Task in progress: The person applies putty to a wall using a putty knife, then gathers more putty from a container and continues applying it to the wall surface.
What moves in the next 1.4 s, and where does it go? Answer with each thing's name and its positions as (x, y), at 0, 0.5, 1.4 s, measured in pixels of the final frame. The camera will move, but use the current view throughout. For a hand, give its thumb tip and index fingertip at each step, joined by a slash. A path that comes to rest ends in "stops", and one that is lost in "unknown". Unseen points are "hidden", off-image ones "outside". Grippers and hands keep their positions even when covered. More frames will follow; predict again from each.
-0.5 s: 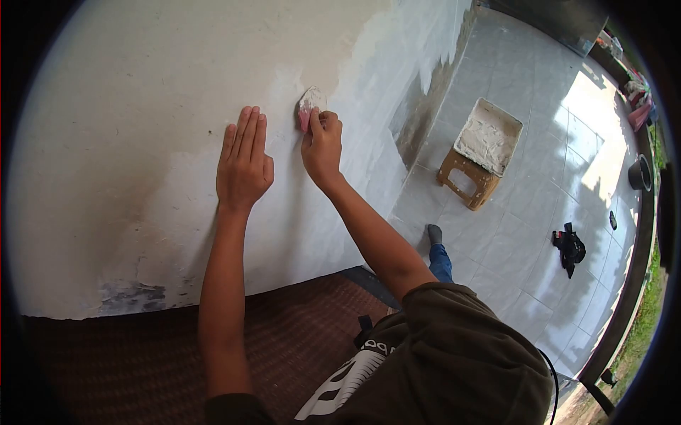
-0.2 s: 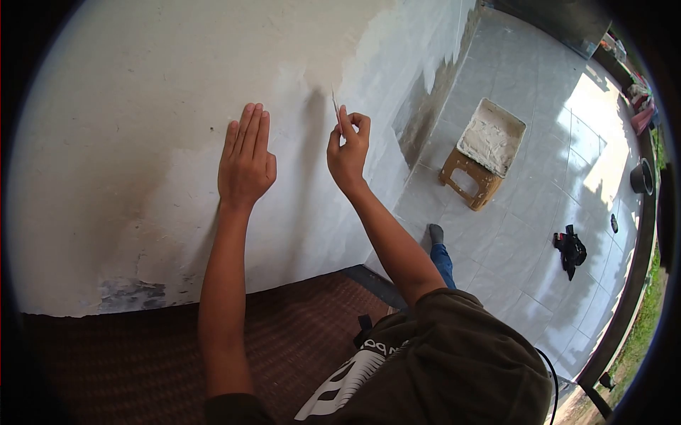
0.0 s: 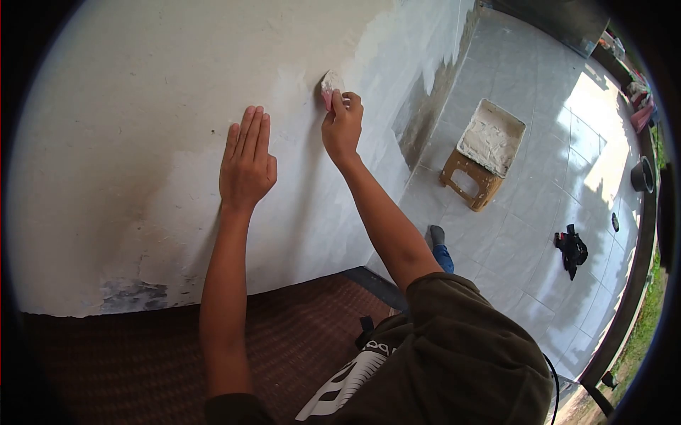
pink putty knife: (330, 89) (334, 86) (304, 144)
right hand: (333, 114)/(336, 91) (334, 109)/(335, 86) (315, 160)/(309, 135)

